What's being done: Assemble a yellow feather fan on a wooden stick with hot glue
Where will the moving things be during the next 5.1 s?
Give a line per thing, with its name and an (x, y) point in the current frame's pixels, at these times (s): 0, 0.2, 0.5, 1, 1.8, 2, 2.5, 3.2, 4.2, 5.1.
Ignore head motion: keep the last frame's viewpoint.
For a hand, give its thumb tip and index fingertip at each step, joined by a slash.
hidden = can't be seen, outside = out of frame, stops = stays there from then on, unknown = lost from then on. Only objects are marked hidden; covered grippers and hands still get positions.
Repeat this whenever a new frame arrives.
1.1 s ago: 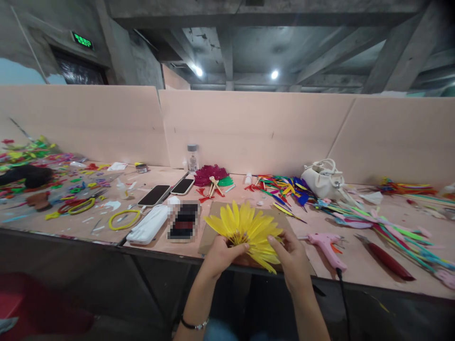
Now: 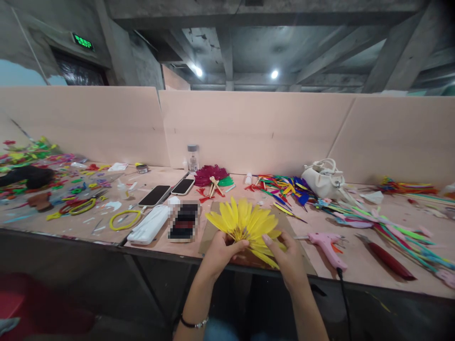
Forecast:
yellow feather fan on wooden stick: (240, 230) (238, 227) (234, 224) (230, 220) (247, 204) (251, 204) (243, 221) (246, 223) stops
single yellow feather: hidden hidden hidden hidden hidden hidden hidden hidden (267, 201) (281, 232)
left hand: (250, 241)/(244, 239) (249, 239)/(242, 240) (244, 234)/(239, 234) (240, 226)/(236, 226) (237, 228)/(229, 218) (234, 227)/(230, 222) (231, 225)/(230, 235) (248, 246)/(250, 248) (244, 228)/(247, 230) (258, 238)/(253, 246)
right hand: (264, 233)/(264, 232) (264, 232)/(263, 230) (270, 230)/(268, 226) (234, 253)/(231, 252) (249, 238)/(247, 240) (252, 238)/(248, 240) (244, 238)/(245, 236) (290, 210)/(295, 208) (273, 218)/(270, 216) (273, 235)/(273, 241)

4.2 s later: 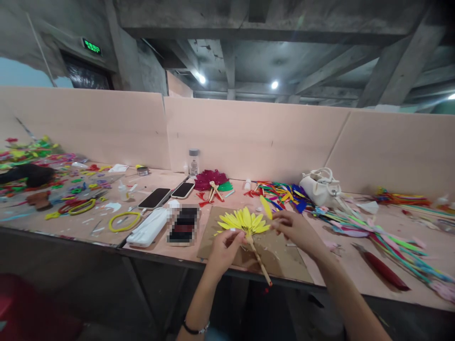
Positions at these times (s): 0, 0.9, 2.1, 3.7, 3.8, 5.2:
yellow feather fan on wooden stick: (246, 228) (246, 228) (244, 216) (248, 221) (248, 221) (244, 221)
single yellow feather: (267, 207) (279, 238) (289, 239) (280, 236) (280, 236) hidden
left hand: (244, 233)/(246, 236) (257, 243)/(252, 252) (247, 229)/(242, 231) (253, 234)/(248, 233) (253, 233)/(248, 234) (252, 230)/(249, 238)
right hand: (272, 224)/(269, 222) (272, 241)/(272, 247) (284, 241)/(285, 237) (280, 237)/(282, 235) (279, 236)/(281, 236) unknown

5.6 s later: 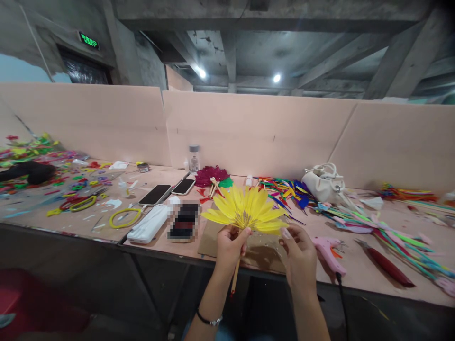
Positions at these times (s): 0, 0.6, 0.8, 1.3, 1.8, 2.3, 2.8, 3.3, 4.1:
yellow feather fan on wooden stick: (244, 217) (249, 219) (253, 221) (255, 225) (256, 226) (258, 226) stops
single yellow feather: hidden hidden (296, 218) (267, 212) stops
left hand: (252, 226)/(248, 234) (256, 229)/(252, 232) (257, 231)/(255, 234) (261, 234)/(260, 239) (261, 233)/(262, 244) (261, 232)/(263, 245) (262, 232)/(263, 247) stops

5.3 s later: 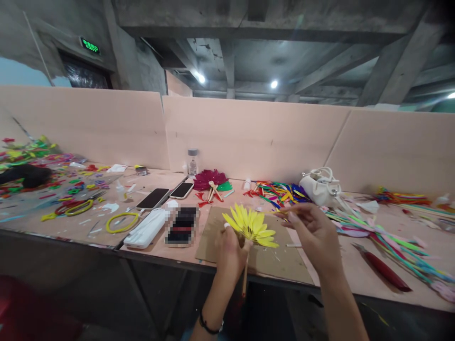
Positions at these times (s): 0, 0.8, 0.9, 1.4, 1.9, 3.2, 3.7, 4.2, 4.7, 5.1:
single yellow feather: (286, 213) (244, 255) (241, 255) (247, 262) (243, 260) (243, 256) stops
pink hot glue gun: (312, 249) (312, 249) (312, 249) (322, 248) (297, 246) (289, 249) stops
left hand: (249, 240)/(238, 231) (247, 232)/(247, 237) (245, 231)/(246, 236) (260, 238)/(255, 244) (254, 240)/(250, 243) (255, 241)/(253, 244) stops
right hand: (287, 212)/(288, 210) (270, 262)/(263, 256) (300, 249)/(301, 240) (322, 249)/(321, 254) (288, 255)/(277, 263) (282, 260)/(285, 284) (284, 260)/(288, 288) (284, 260)/(289, 289) (284, 259)/(288, 287) (284, 259)/(285, 280)

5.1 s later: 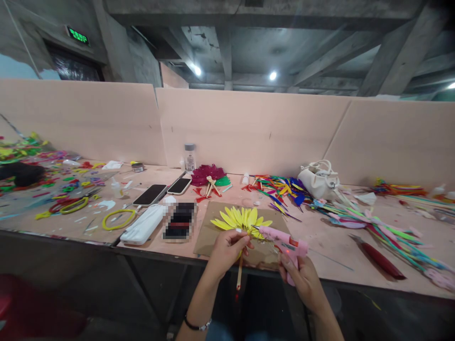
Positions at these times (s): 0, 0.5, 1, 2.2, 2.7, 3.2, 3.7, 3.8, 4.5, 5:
single yellow feather: (240, 250) (238, 244) (241, 247) (307, 242) (285, 220) (266, 221) stops
pink hot glue gun: (287, 242) (323, 240) (321, 248) stops
left hand: (253, 236)/(252, 239) (245, 233)/(246, 225) (246, 231)/(253, 233) (243, 236)/(242, 238) (245, 237)/(242, 239) (248, 240)/(244, 244) (251, 244)/(246, 247) (250, 244)/(246, 247) (249, 244)/(247, 246) (249, 239)/(246, 250)
right hand: (281, 252)/(282, 272) (320, 251)/(314, 253) (319, 250)/(327, 242) (299, 245)/(301, 242) (279, 225)/(281, 221) (259, 215)/(260, 214) (258, 216)/(258, 211) (258, 215)/(257, 211) (260, 212)/(261, 214) (260, 214)/(261, 217)

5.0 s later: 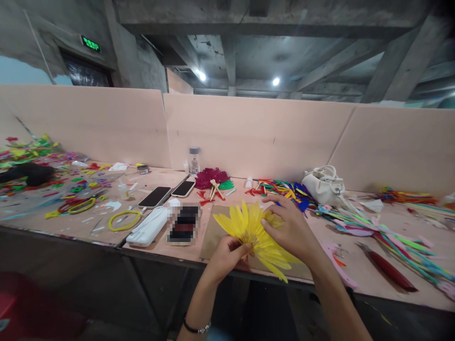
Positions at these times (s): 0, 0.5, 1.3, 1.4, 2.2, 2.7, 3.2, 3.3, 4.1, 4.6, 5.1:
yellow feather fan on wooden stick: (251, 236) (251, 237) (250, 234) (249, 233) (248, 234) (248, 234) (247, 233) (247, 233) (249, 235) (248, 235) (240, 224)
left hand: (254, 243)/(251, 254) (256, 244)/(251, 255) (251, 241)/(247, 254) (250, 240)/(247, 253) (251, 241)/(248, 251) (256, 246)/(252, 248) (253, 240)/(248, 253) (251, 238)/(248, 251) (253, 241)/(249, 252) (251, 240)/(249, 251) (244, 232)/(245, 245)
right hand: (265, 219)/(266, 221) (264, 217)/(264, 220) (266, 213)/(265, 207) (264, 220)/(262, 211) (254, 222)/(255, 210) (255, 221)/(258, 211) (258, 216)/(258, 214) (259, 214)/(259, 213) (258, 216)/(261, 216) (267, 203)/(268, 209) (271, 238)/(262, 232)

